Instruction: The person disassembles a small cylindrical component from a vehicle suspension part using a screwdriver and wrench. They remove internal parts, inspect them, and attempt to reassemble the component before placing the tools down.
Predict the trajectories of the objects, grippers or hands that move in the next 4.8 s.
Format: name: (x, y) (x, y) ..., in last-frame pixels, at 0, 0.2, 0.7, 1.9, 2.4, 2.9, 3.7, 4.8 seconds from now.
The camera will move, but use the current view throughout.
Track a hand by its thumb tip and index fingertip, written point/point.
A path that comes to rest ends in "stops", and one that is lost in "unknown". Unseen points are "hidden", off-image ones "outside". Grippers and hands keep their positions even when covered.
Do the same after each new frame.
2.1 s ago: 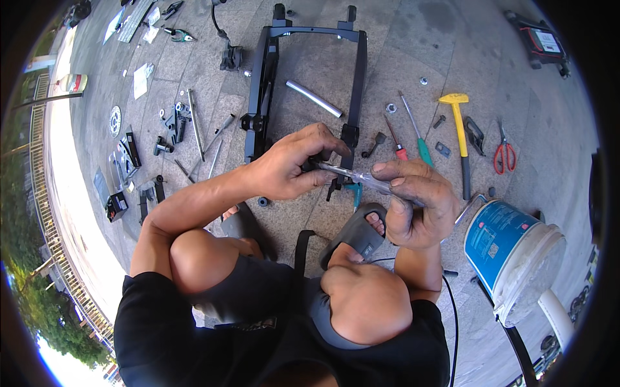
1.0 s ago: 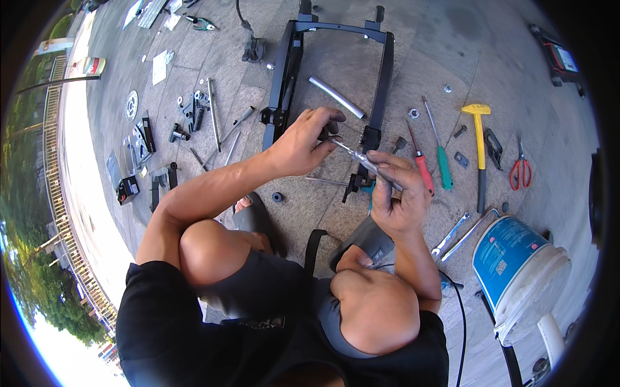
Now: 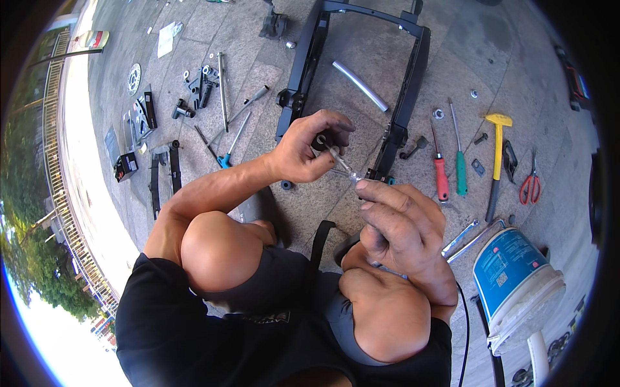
clear-handled screwdriver: (353, 176) (352, 179) (351, 178) (356, 166) (350, 134) (346, 100) (330, 90) (373, 95)
black cylindrical component with silver bearing: (323, 140) (322, 142) (323, 139) hidden hidden hidden hidden (347, 159)
yellow hammer: (498, 153) (498, 153) (498, 153) (498, 153) (494, 147) (446, 166) (525, 189) (490, 173)
left hand: (331, 154)/(347, 129) (333, 150)/(347, 129) (343, 154)/(347, 127) (341, 123)/(324, 137) (321, 104)/(313, 121) (312, 83)/(309, 107) (300, 74)/(303, 104) (358, 126)/(358, 155)
right hand: (362, 223)/(373, 208) (358, 230)/(368, 211) (354, 233)/(365, 212) (367, 209)/(370, 188) (489, 170)/(500, 171) (447, 215)/(441, 195) (483, 231)/(477, 195) (379, 109)/(384, 93)

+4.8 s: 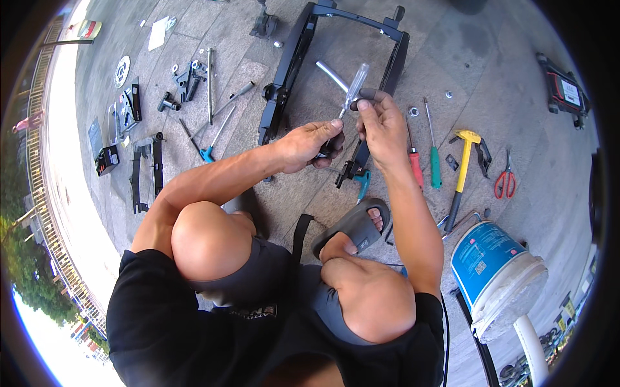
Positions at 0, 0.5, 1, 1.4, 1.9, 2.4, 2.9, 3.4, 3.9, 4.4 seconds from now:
clear-handled screwdriver: (354, 89) (319, 198) (293, 214) stops
black cylindrical component with silver bearing: (327, 148) (277, 174) (301, 157) (317, 158) (326, 157) (358, 135) (374, 139) (381, 152) (373, 155) (361, 149)
small black bushing: hidden hidden hidden (330, 161) (389, 181) hidden hidden hidden hidden (385, 185)
left hand: (338, 117)/(337, 145) (283, 162)/(290, 162) (298, 141)/(304, 144) (311, 144)/(321, 144) (325, 142)/(339, 144) (356, 118)/(372, 126) (369, 128)/(376, 129) (387, 143)/(380, 147) (377, 148)/(371, 149) (366, 139)/(363, 144)
right hand: (359, 102)/(364, 89) (314, 204)/(320, 196) (290, 183)/(307, 161) (323, 169)/(332, 161) (389, 186)/(393, 181) (380, 165)/(393, 146) (369, 148)/(384, 133) (378, 161)/(391, 145) (368, 166)/(384, 151) (380, 192)/(392, 181)

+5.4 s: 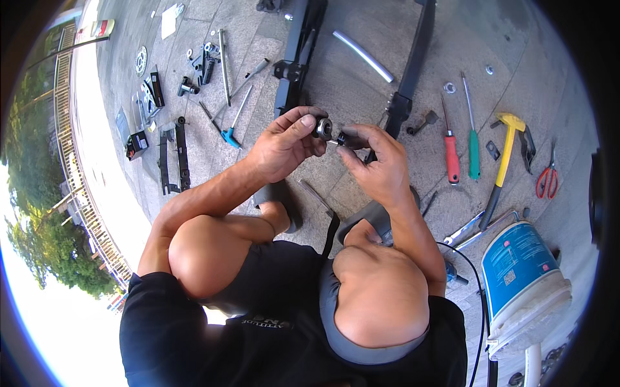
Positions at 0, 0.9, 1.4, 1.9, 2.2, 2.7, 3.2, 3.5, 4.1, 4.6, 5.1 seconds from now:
black cylindrical component with silver bearing: (323, 128) (288, 133) (281, 122) (284, 125) (287, 125) (290, 121) (297, 122) (264, 104) (276, 116) (289, 124) (295, 131)
small black bushing: (343, 138) (276, 132) (319, 157) (325, 168) (325, 167) (311, 163) (311, 163) (311, 163) (330, 159) (314, 141) (308, 135)
left hand: (305, 118)/(322, 114) (277, 129)/(294, 122) (264, 110)/(287, 116) (267, 111)/(291, 115) (270, 111)/(293, 114) (276, 115)/(294, 108) (283, 121)/(298, 115) (255, 108)/(273, 94) (273, 126)/(287, 107) (288, 139)/(294, 115) (292, 145)/(301, 122)
right hand: (342, 151)/(348, 130) (299, 143)/(293, 125) (324, 167)/(326, 152) (330, 175)/(333, 163) (330, 174)/(332, 161) (325, 162)/(328, 146) (298, 133)/(300, 111) (316, 150)/(317, 136) (333, 168)/(334, 154) (323, 150)/(323, 133) (315, 148)/(318, 127)

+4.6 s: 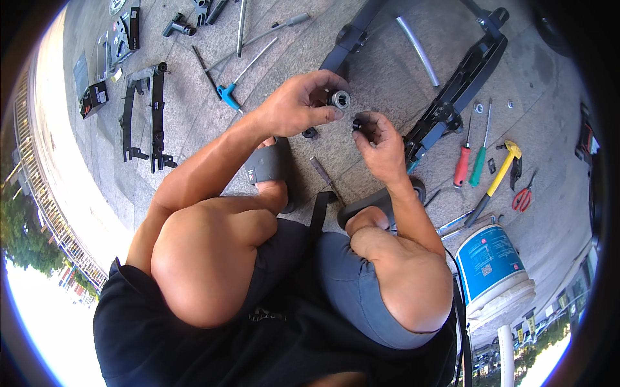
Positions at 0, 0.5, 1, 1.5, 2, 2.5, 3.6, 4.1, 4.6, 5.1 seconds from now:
black cylindrical component with silver bearing: (338, 99) (343, 109) (351, 117) (350, 119) (347, 116) (348, 112) (367, 90) (360, 78) (366, 82) (390, 42)
small black bushing: (357, 124) (366, 120) (361, 120) (361, 122) (370, 119) (354, 138) hidden hidden hidden (342, 145)
left hand: (335, 116)/(344, 90) (339, 125)/(350, 99) (343, 131)/(352, 106) (342, 135)/(350, 111) (346, 135)/(353, 107) (346, 130)/(352, 104) (372, 106)/(379, 81) (361, 92)/(373, 71) (364, 91)/(372, 79) (400, 62)/(396, 44)
right hand: (357, 134)/(361, 115) (360, 133)/(368, 110) (359, 134)/(364, 112) (359, 135)/(362, 114) (367, 131)/(374, 110) (348, 142)/(352, 127) (408, 105)/(407, 90) (499, 57)/(498, 57) (436, 77)/(436, 68) (431, 100)/(435, 53)

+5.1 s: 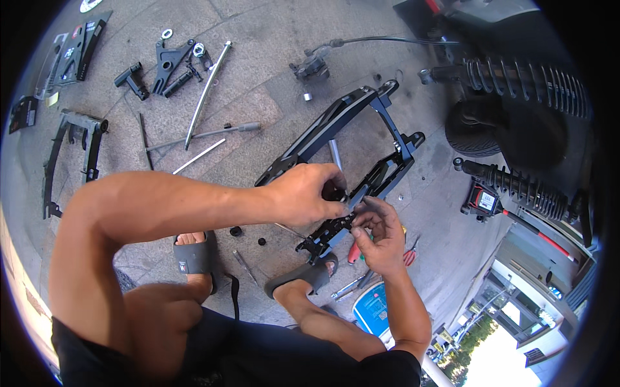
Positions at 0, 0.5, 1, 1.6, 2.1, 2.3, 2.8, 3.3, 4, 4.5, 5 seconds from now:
black cylindrical component with silver bearing: (335, 193) (365, 197) (362, 187) (394, 217) (404, 217) (415, 214) (398, 232) (402, 235) (397, 212) (398, 208) (396, 204)
left hand: (341, 214)/(337, 190) (369, 211)/(364, 193) (361, 201)/(365, 180) (389, 109)/(382, 85) (393, 111)/(385, 94) (403, 109)/(389, 94) (390, 105)/(380, 94) (380, 90)/(369, 75) (382, 85)/(367, 68) (376, 83)/(370, 70) (364, 75)/(354, 56)
right hand: (352, 233)/(363, 201) (360, 213)/(376, 194) (359, 202)/(369, 190) (395, 227)/(398, 214) (406, 226)/(409, 216) (413, 223)/(416, 215) (395, 239)/(398, 233) (398, 240)/(401, 235) (394, 217)/(396, 213) (396, 213)/(397, 209) (394, 210)/(394, 206)

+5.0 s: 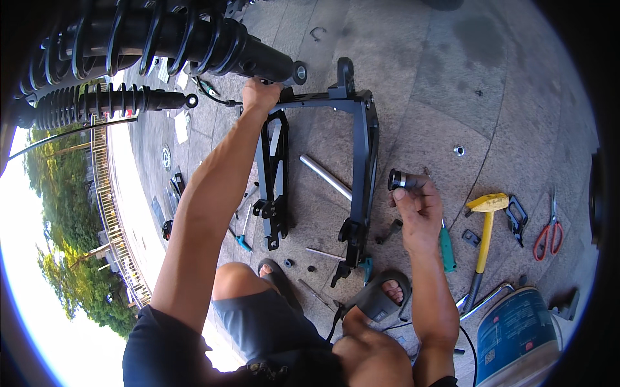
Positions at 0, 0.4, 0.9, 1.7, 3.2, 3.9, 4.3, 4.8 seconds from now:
black cylindrical component with silver bearing: (400, 180) (393, 177) (354, 180) (271, 245) (276, 255) (277, 261) (277, 256) (269, 257)
left hand: (279, 84)/(267, 79) (279, 81)/(266, 80) (315, 181)/(325, 156) (258, 249)/(280, 235) (274, 264)/(266, 248) (279, 270)/(268, 257) (284, 264)/(273, 245) (274, 269)/(270, 246)
right hand: (395, 192)/(401, 185) (389, 189)/(395, 180) (352, 197)/(359, 183) (398, 231)/(407, 219) (285, 262)/(280, 245) (283, 266)/(278, 251) (279, 263)/(275, 249) (269, 269)/(267, 250)

